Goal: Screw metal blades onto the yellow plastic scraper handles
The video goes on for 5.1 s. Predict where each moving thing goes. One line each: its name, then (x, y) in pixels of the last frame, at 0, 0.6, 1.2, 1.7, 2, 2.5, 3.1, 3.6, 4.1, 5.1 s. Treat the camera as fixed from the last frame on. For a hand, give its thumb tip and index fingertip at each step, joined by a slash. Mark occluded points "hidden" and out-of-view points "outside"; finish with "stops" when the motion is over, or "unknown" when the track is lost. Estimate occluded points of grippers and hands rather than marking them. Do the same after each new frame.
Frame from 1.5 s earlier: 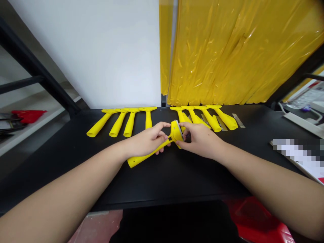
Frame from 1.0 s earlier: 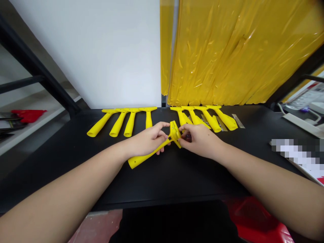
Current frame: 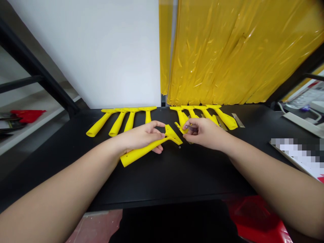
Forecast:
yellow plastic scraper handle: (149, 148) (145, 141) (143, 141) (138, 140) (136, 140) (133, 140) (137, 134) (139, 132) (147, 125) (169, 122)
small screwdriver: (192, 129) (190, 136) (186, 142) hidden hidden hidden hidden hidden hidden hidden
yellow plastic clamp plate: (180, 129) (181, 138) (178, 143) (174, 139) (172, 135) (172, 128) (171, 125) (171, 125) (170, 122) (177, 124)
metal scraper blade: hidden (174, 134) (174, 134) (172, 132) (171, 130) (170, 124) (170, 118) (170, 118) (170, 117) (174, 116)
left hand: (167, 135)/(165, 128) (159, 126)/(160, 121) (159, 126)/(159, 121) (157, 124)/(158, 118) (156, 123)/(158, 117) (155, 122)/(157, 115) (152, 119)/(152, 113) (150, 121)/(154, 114) (152, 122)/(157, 115) (166, 119)/(165, 119)
right hand: (186, 137)/(185, 133) (186, 144)/(184, 140) (184, 153)/(178, 145) (185, 152)/(174, 151) (180, 143)/(172, 141) (176, 136)/(177, 136) (178, 145)/(177, 147) (177, 129)/(178, 132) (176, 131)/(172, 131) (189, 125)/(185, 123)

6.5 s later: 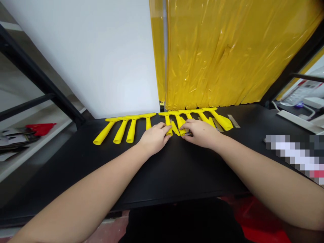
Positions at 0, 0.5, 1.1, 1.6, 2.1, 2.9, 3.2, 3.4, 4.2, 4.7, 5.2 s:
yellow plastic scraper handle: (148, 123) (147, 123) (144, 116) (160, 115) (168, 124) (163, 153) (166, 154) (166, 153) stops
small screwdriver: hidden hidden hidden hidden (200, 110) (194, 121) (185, 132) (184, 132) (183, 134) (183, 131) (187, 134)
metal scraper blade: hidden hidden (144, 103) (169, 97) (186, 106) (187, 157) (191, 157) (191, 156) stops
left hand: (170, 135)/(171, 127) (153, 126)/(149, 122) (146, 122)/(148, 117) (158, 125)/(158, 115) (160, 136)/(163, 122) (171, 160)/(177, 152) (176, 162)/(179, 155) (176, 160)/(178, 156) (176, 160)/(176, 155) stops
right hand: (184, 136)/(180, 131) (184, 135)/(181, 129) (186, 127)/(184, 123) (191, 116)/(191, 112) (192, 112)/(193, 105) (197, 103)/(193, 113) (185, 116)/(184, 125) (184, 117)/(186, 122) (181, 127)/(188, 126) (184, 122)/(180, 122) (186, 116)/(185, 125)

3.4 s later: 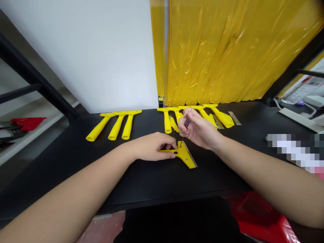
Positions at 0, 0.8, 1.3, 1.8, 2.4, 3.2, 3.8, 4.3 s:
right hand: (185, 112)/(187, 118) (181, 123)/(189, 122) (185, 117)/(180, 118) (188, 111)/(186, 121) (186, 110)/(189, 117) (186, 113)/(186, 121) (186, 112)/(185, 123) (186, 108)/(185, 124)

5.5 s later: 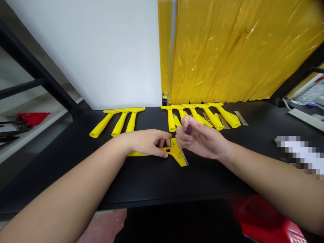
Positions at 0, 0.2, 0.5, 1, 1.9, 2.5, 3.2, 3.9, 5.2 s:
yellow plastic scraper handle: (155, 152) (156, 151) (156, 151) (156, 151) (155, 151) (154, 149) (153, 149) (145, 137) (143, 136)
small screwdriver: (186, 136) (187, 137) (185, 139) (187, 143) (184, 144) (189, 139) (182, 137) (195, 124) (188, 121)
metal scraper blade: (184, 156) (185, 156) (185, 157) (184, 153) (184, 156) (182, 154) (180, 153) (169, 141) (166, 139)
left hand: (168, 158)/(168, 149) (168, 158)/(168, 149) (168, 158)/(167, 149) (168, 158)/(168, 149) (167, 157)/(168, 150) (165, 155)/(165, 148) (163, 154)/(164, 147) (149, 143)/(154, 139) (149, 141)/(158, 133)
right hand: (190, 122)/(189, 129) (190, 121)/(188, 130) (188, 128)/(191, 134) (183, 144)/(192, 138) (186, 123)/(188, 134) (189, 116)/(188, 138) (188, 120)/(185, 130) (207, 94)/(195, 113) (190, 116)/(187, 120)

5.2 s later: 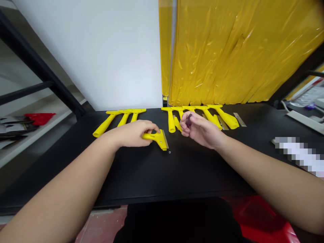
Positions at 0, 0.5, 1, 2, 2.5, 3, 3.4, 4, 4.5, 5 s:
yellow plastic scraper handle: (144, 136) (148, 143) (149, 143) (150, 144) (151, 144) (145, 135) (141, 145) (139, 144) (140, 147) (141, 147)
small screwdriver: (186, 122) (182, 125) (178, 127) (176, 126) (181, 130) (190, 122) (189, 127) (185, 143) (184, 141) hidden
metal scraper blade: (166, 139) (171, 150) (171, 151) stops
left hand: (149, 141)/(158, 134) (153, 149)/(164, 140) (153, 149)/(164, 143) (153, 149)/(165, 144) (154, 150)/(167, 144) (154, 140)/(150, 141) (158, 143)/(154, 147) (154, 143)/(150, 144) (155, 144)/(150, 148) (156, 144)/(151, 148)
right hand: (188, 117)/(185, 121) (183, 119)/(181, 119) (177, 125)/(174, 124) (182, 117)/(182, 117) (183, 113)/(183, 122) (199, 100)/(191, 113) (194, 104)/(191, 118) (176, 151)/(173, 149) (176, 150)/(167, 141) (173, 158)/(159, 148)

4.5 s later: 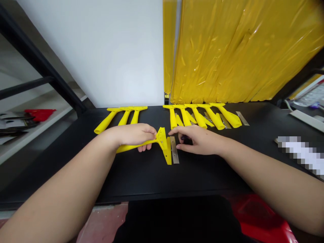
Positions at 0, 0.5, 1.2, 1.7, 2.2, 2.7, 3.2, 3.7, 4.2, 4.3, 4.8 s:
yellow plastic scraper handle: (142, 144) (143, 144) (144, 140) (181, 131) (197, 120) (195, 123) (196, 121) (174, 127) (152, 117) (150, 115) (156, 115)
yellow plastic clamp plate: (168, 152) (168, 152) (168, 152) (168, 152) (165, 150) (161, 127) (164, 125) stops
metal scraper blade: (174, 151) (174, 151) (174, 151) (171, 148) (169, 146) (164, 122) (167, 121) stops
left hand: (157, 142)/(151, 145) (158, 141)/(153, 146) (161, 133)/(157, 136) (172, 133)/(170, 136) (173, 151)/(172, 147) (166, 130)/(167, 126) (164, 129)/(165, 124) (176, 126)/(178, 125) unknown
right hand: (178, 148)/(169, 138) (175, 156)/(161, 146) (173, 149)/(164, 136) (193, 113)/(196, 112) (208, 100)/(213, 101) (203, 103)/(208, 103) (204, 103)/(209, 102) (190, 118)/(189, 112) (189, 122)/(188, 115) (190, 122)/(189, 119) (205, 117)/(206, 113)

